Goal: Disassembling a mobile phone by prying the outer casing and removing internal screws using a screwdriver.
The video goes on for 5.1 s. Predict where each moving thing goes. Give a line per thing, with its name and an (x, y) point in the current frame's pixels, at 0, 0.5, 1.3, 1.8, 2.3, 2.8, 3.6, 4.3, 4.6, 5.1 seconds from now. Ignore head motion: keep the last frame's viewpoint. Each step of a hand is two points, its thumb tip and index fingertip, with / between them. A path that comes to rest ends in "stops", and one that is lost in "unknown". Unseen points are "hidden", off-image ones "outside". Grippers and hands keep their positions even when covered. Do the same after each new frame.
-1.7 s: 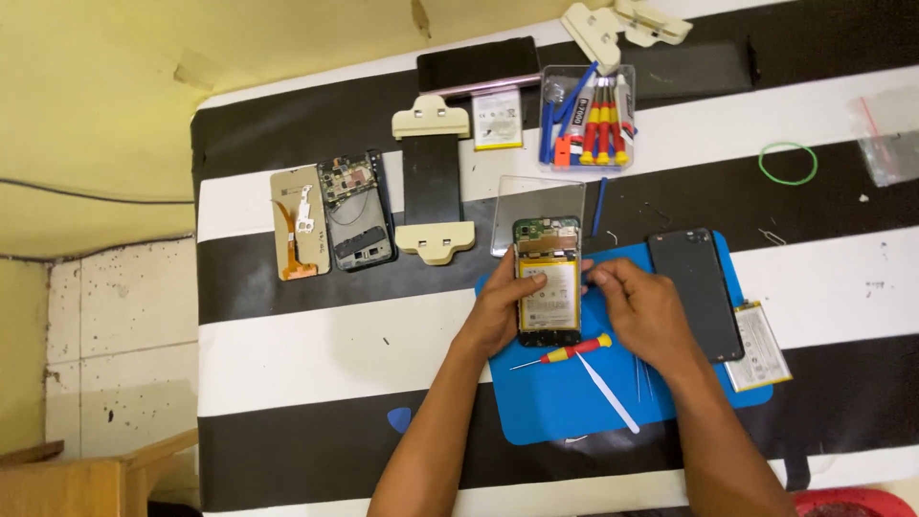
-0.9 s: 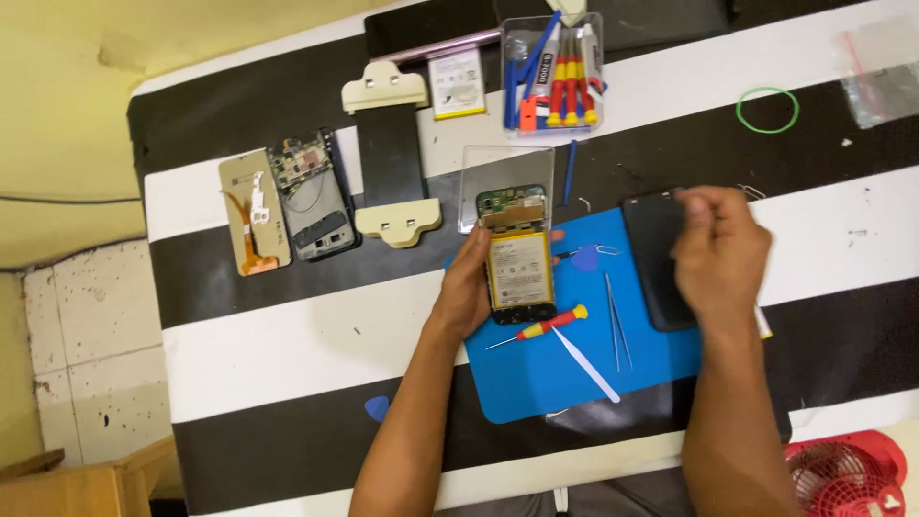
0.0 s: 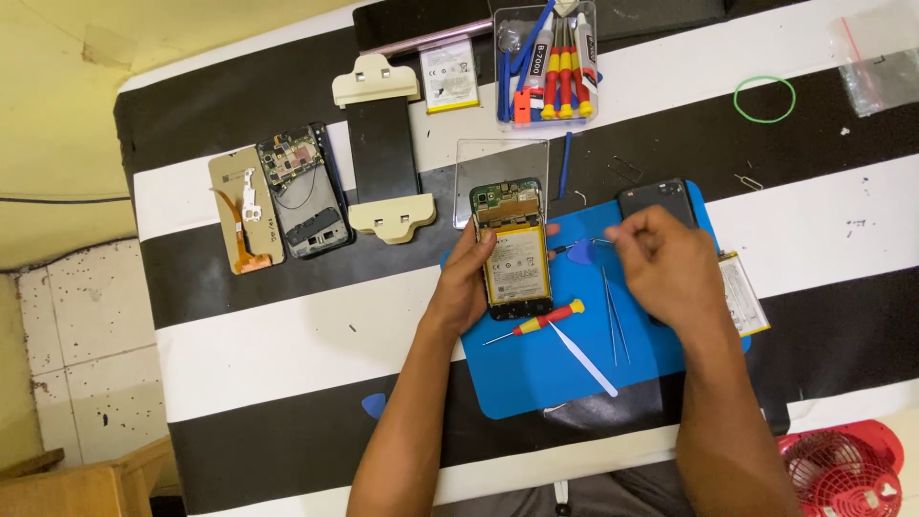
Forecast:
left hand: (495, 234)/(513, 200) (497, 238)/(511, 200) (504, 242)/(515, 205) (507, 244)/(515, 207) (507, 246)/(513, 209) (508, 249)/(513, 207) (511, 244)/(515, 203) (508, 244)/(515, 205) (509, 246)/(516, 207) (487, 236)/(494, 199)
right hand: (613, 233)/(623, 240) (584, 253)/(595, 245) (581, 245)/(582, 239) (585, 242)/(584, 235) (591, 242)/(581, 230) (597, 244)/(589, 230) (568, 293)/(565, 287) (560, 323)/(559, 315) (615, 305)/(613, 293) (560, 312)/(552, 305)

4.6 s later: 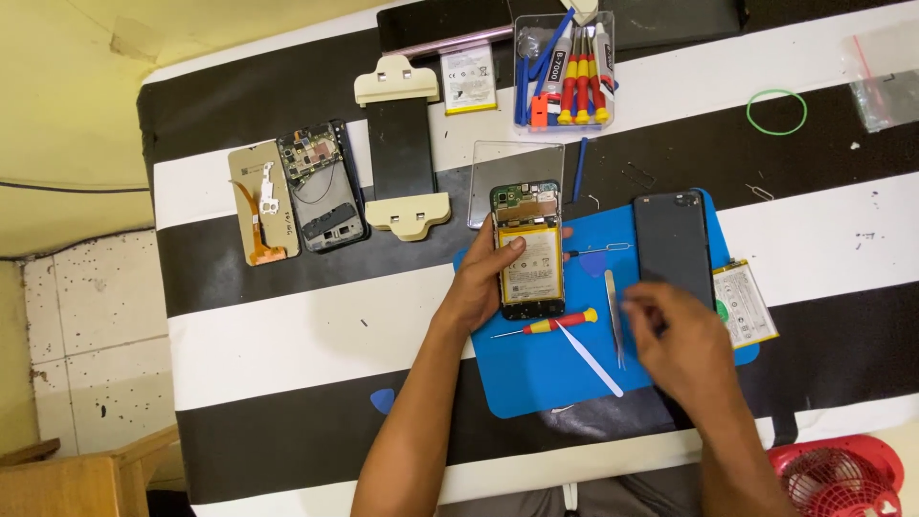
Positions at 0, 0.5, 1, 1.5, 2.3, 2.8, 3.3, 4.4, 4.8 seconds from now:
red and yellow screwdriver: (550, 325) (548, 321) (577, 324) (567, 315) (626, 207) (604, 219) (598, 208) (605, 214) (613, 213)
left hand: (526, 245)/(532, 208) (504, 235)/(511, 200) (517, 241)/(515, 208) (520, 243)/(520, 209) (526, 247)/(517, 216) (528, 246)/(517, 211) (532, 250)/(521, 218) (543, 257)/(528, 219) (544, 255)/(529, 217)
right hand: (626, 310)/(625, 297) (572, 314)/(564, 306) (614, 307)/(611, 282) (579, 325)/(572, 312) (633, 197)/(649, 170) (601, 215)/(643, 180) (590, 217)/(619, 152) (586, 217)/(656, 188) (591, 208)/(674, 189)

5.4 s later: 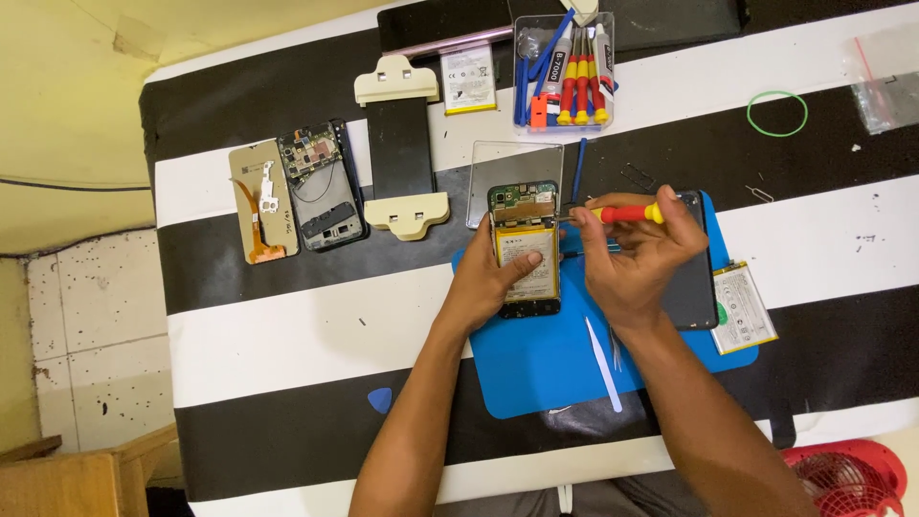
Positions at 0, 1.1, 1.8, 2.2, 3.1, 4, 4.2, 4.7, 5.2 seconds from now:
red and yellow screwdriver: (606, 215) (574, 222) (585, 213) (594, 210) (577, 224) (582, 219) (586, 217) (592, 213) (584, 216)
right hand: (584, 211)/(666, 189) (561, 225)/(594, 199) (582, 218)/(619, 183) (596, 215)/(638, 177) (581, 225)/(597, 207) (583, 220)/(612, 191) (577, 221)/(623, 189) (582, 217)/(624, 186) (590, 219)/(606, 190)

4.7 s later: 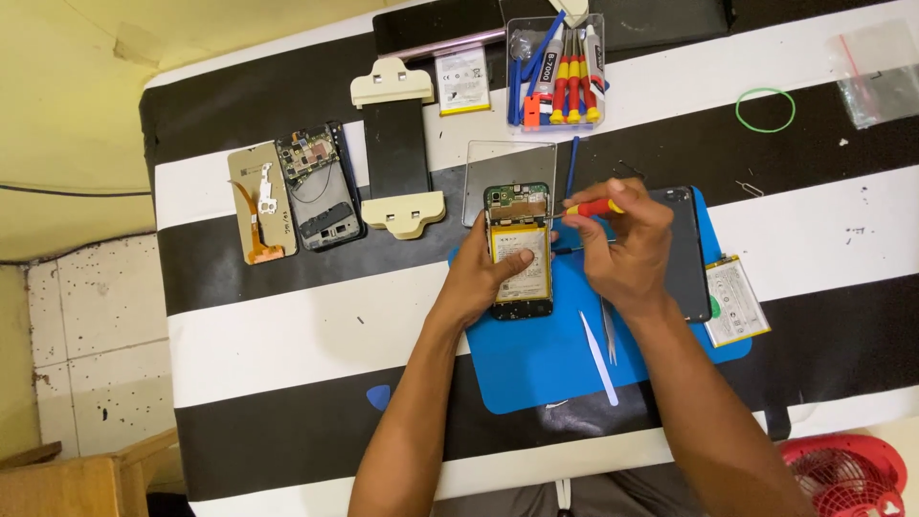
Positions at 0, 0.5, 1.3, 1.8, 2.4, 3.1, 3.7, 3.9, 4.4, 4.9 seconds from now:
right hand: (572, 214)/(612, 182) (581, 215)/(595, 186) (584, 212)/(599, 177) (563, 215)/(611, 176) (556, 222)/(621, 169) (552, 222)/(626, 168) (570, 216)/(610, 169) (577, 212)/(625, 170) stops

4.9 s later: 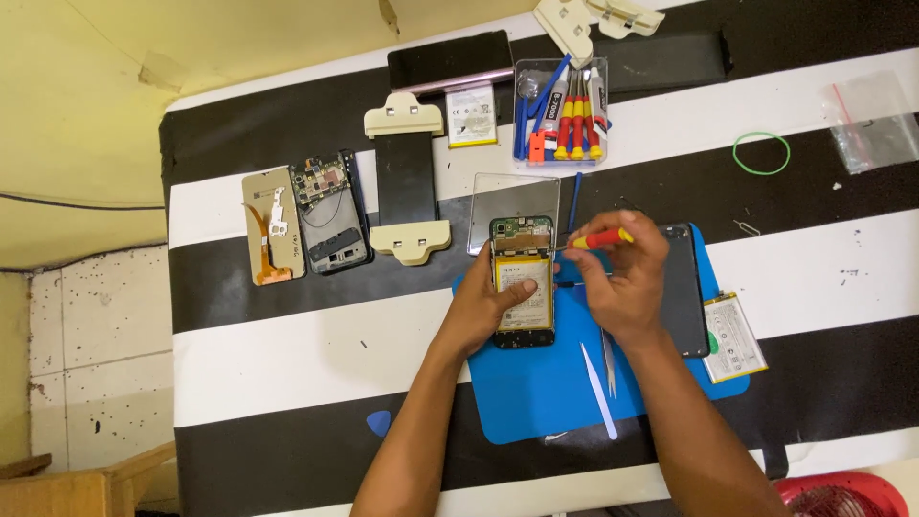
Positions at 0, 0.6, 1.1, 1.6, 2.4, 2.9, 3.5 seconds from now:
red and yellow screwdriver: (589, 241) (591, 240) (607, 243) (568, 275) stops
right hand: (577, 248)/(625, 207) (579, 252)/(631, 201) (594, 253)/(640, 180) (576, 267)/(567, 254) (562, 260)/(559, 262) (565, 267)/(566, 274) (566, 270)/(567, 272)

